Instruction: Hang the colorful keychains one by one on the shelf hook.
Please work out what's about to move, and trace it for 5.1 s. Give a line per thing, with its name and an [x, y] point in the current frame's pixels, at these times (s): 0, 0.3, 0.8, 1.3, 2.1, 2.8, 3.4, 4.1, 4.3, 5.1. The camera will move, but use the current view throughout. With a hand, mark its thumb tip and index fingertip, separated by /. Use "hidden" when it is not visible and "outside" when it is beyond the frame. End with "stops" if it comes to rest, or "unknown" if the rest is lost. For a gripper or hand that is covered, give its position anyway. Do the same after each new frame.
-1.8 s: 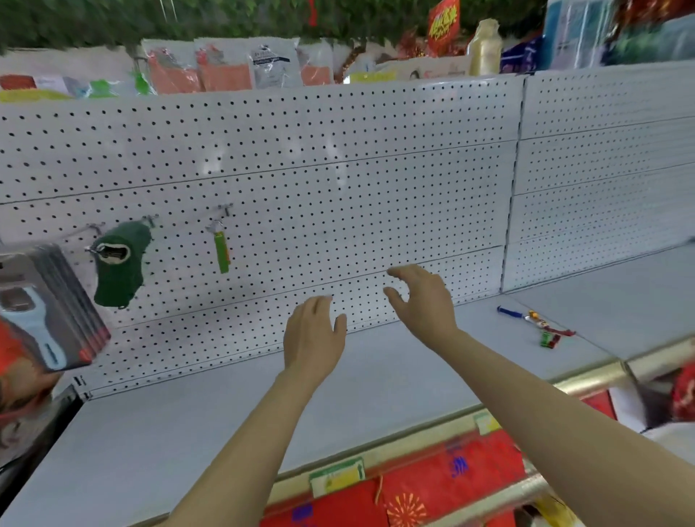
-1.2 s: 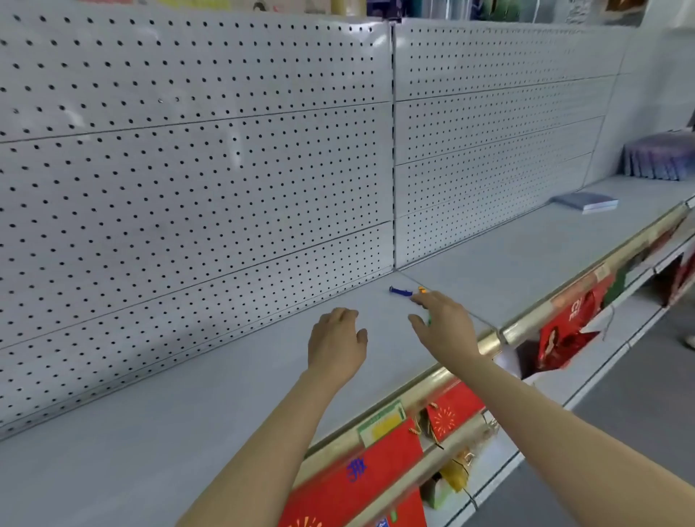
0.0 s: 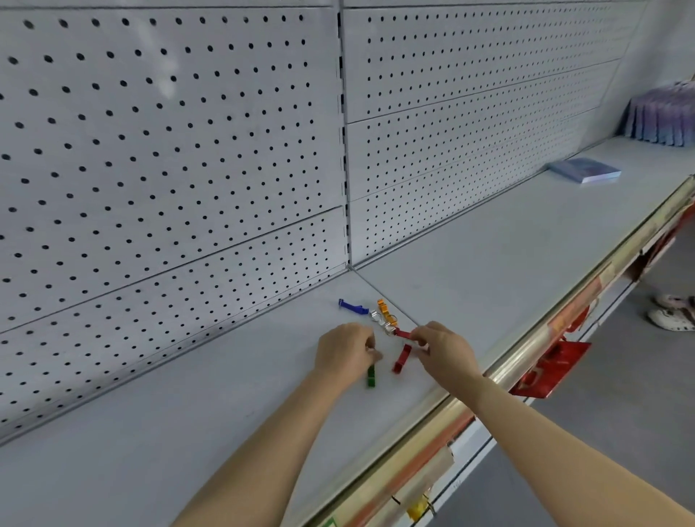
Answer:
green keychain: [371, 376] [356, 372] [326, 365] [287, 356] hidden hidden hidden hidden hidden hidden
red keychain: [402, 359] [401, 358] [374, 343] [308, 346] outside hidden hidden hidden hidden hidden
left hand: [382, 346]/[370, 341] [374, 341]/[370, 348] [351, 336]/[351, 336] [283, 331]/[284, 328] outside unknown
right hand: [417, 345]/[410, 336] [411, 336]/[412, 339] [403, 339]/[401, 335] [327, 330]/[328, 328] outside unknown

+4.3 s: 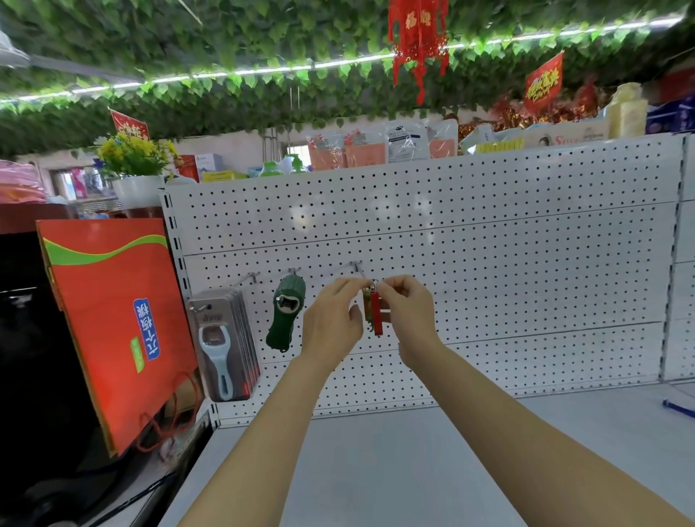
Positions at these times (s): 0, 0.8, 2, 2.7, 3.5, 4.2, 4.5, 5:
blue keychain: [679, 409] [679, 409] [679, 409] [679, 409] [674, 415] [657, 412] [658, 427] [636, 423]
left hand: [349, 306]/[368, 280] [353, 309]/[360, 286] [671, 422]/[668, 408] [677, 406]/[681, 403] [648, 409]/[656, 403] [648, 410]/[651, 402] [659, 413]/[651, 404] [635, 402]/[631, 392]
right hand: [379, 284]/[379, 288] [393, 304]/[390, 301] outside outside outside outside outside [693, 405]/[690, 406]

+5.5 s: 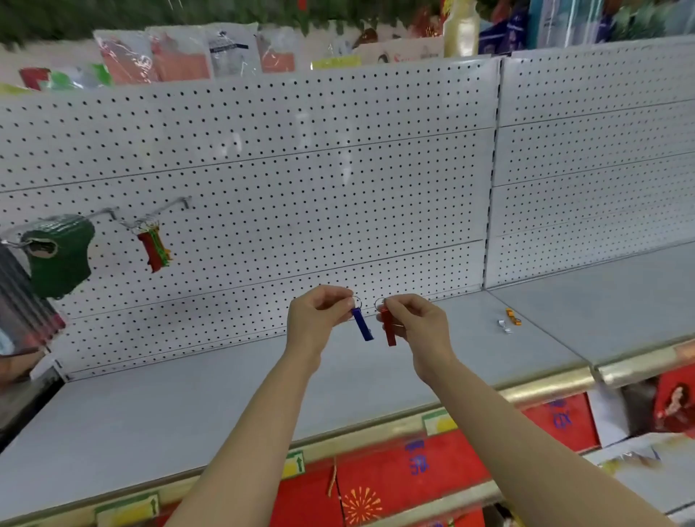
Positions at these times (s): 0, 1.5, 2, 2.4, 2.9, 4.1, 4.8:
blue keychain: [362, 324] [163, 250] [162, 254] [162, 254] [162, 254] hidden hidden
red keychain: [389, 327] [167, 268] [144, 255] [147, 250] stops
left hand: [350, 304]/[351, 297] [137, 227]/[135, 218] [122, 240]/[139, 216] [124, 242]/[140, 217] [119, 244]/[132, 219] [440, 308]/[438, 298] [491, 318]/[497, 314]
right hand: [390, 303]/[385, 307] [155, 236]/[156, 243] [136, 223]/[132, 227] [139, 221]/[136, 223] [165, 234]/[160, 230] [517, 308]/[516, 297] [544, 325]/[539, 320]

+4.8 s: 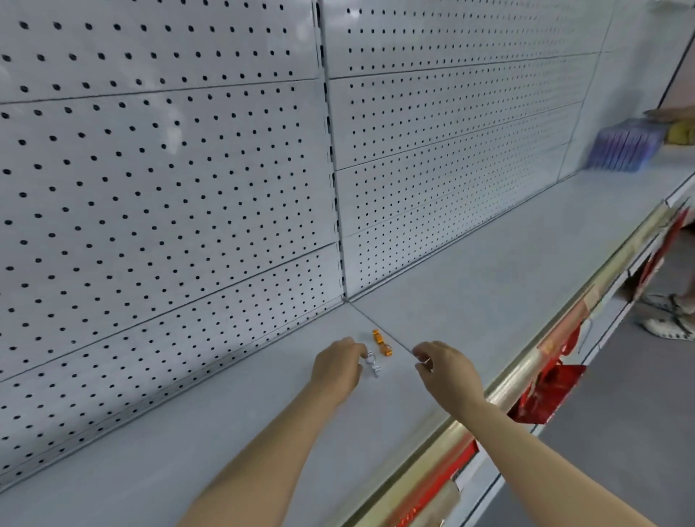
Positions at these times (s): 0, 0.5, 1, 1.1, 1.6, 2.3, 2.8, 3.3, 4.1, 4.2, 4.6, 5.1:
silver keychain: [372, 365] [378, 367] [382, 358] [381, 359] [342, 342] [274, 387] outside hidden hidden hidden hidden hidden
orange keychain: [382, 342] [382, 342] [379, 343] [379, 342] [372, 334] [297, 391] outside hidden hidden hidden hidden hidden
left hand: [358, 357]/[366, 347] [369, 356]/[373, 353] [367, 347]/[369, 349] [368, 346]/[365, 346] [351, 327]/[339, 321] [262, 368]/[269, 355] outside unknown
right hand: [421, 361]/[414, 352] [389, 339]/[386, 337] [393, 341]/[392, 345] [391, 338]/[390, 340] [379, 319]/[372, 319] [310, 358]/[305, 359] outside unknown

